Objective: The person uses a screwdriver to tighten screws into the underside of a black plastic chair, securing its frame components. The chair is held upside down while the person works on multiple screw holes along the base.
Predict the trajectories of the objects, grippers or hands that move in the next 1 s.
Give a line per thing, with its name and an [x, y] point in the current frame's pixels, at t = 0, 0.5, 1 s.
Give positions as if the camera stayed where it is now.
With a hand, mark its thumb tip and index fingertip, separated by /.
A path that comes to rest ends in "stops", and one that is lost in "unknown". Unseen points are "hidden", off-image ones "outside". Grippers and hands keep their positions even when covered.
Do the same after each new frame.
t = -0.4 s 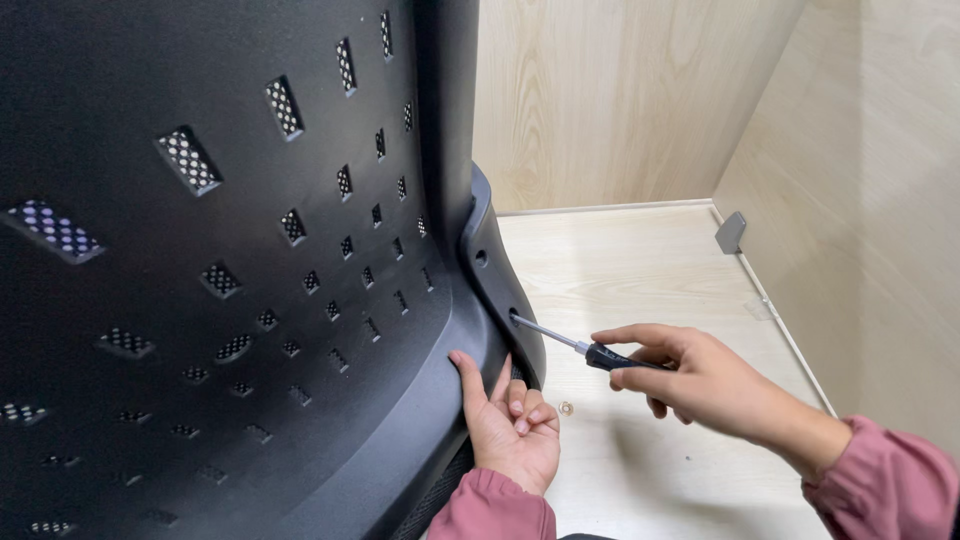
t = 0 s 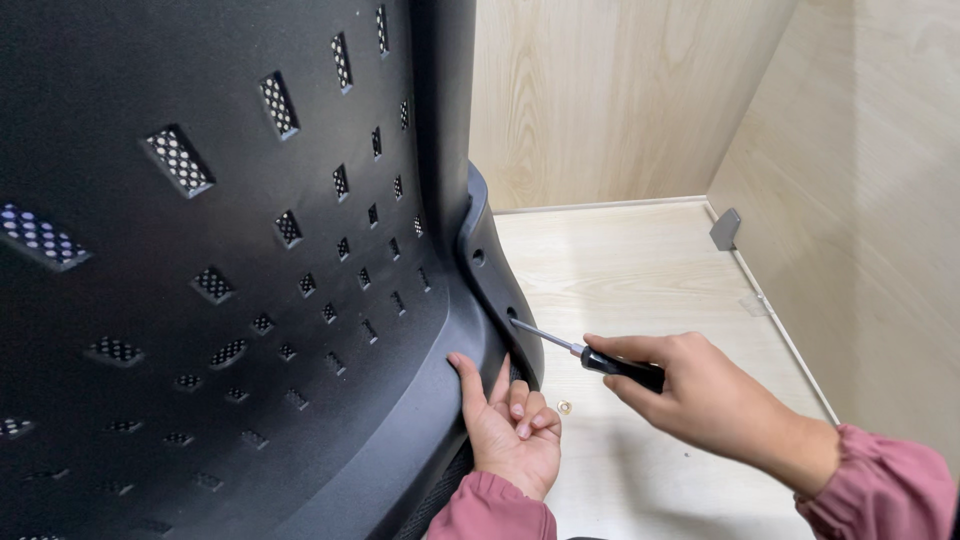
black-handled screwdriver: [603, 361] [614, 375] [696, 367]
right hand: [608, 380]/[584, 334] [620, 358]/[620, 382] [721, 386]/[687, 351]

